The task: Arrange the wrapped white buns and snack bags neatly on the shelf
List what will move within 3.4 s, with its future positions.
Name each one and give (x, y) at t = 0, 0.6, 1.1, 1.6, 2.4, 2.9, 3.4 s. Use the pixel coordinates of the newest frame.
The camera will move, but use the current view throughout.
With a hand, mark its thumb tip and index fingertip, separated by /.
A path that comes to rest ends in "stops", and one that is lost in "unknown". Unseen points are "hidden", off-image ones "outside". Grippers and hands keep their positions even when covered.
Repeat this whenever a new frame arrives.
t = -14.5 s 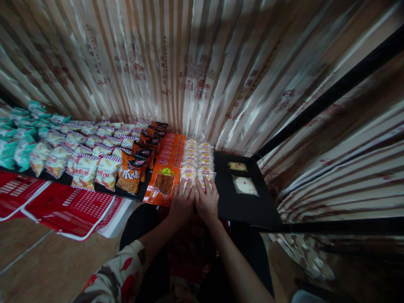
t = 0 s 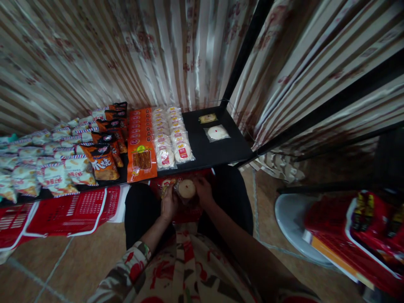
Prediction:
wrapped white bun with red label: (186, 189) (190, 194) (191, 184) (192, 174) (200, 150) (197, 120) (195, 108)
left hand: (173, 195)/(174, 184) (179, 199)/(185, 189) (185, 187)/(184, 181) (186, 174)/(183, 168) (189, 151)/(189, 148) (188, 127)/(189, 120) (190, 119)/(194, 113)
right hand: (194, 178)/(195, 180) (195, 183)/(194, 186) (198, 173)/(194, 176) (199, 173)/(194, 170) (208, 148)/(204, 149) (202, 119)/(202, 122) unknown

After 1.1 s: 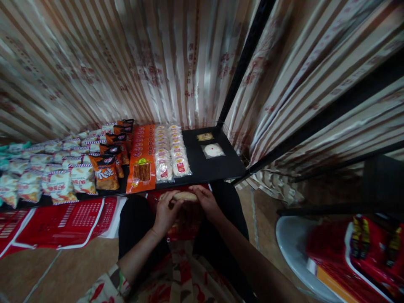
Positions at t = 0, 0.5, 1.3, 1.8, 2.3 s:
wrapped white bun with red label: (186, 197) (187, 187) (196, 164) (194, 138) (193, 127)
left hand: (180, 199)/(180, 193) (181, 187)/(179, 180) (186, 165)/(186, 162) (186, 143)/(187, 137) (188, 137)/(192, 132)
right hand: (193, 186)/(189, 190) (193, 185)/(189, 183) (202, 163)/(199, 164) (198, 138)/(199, 139) unknown

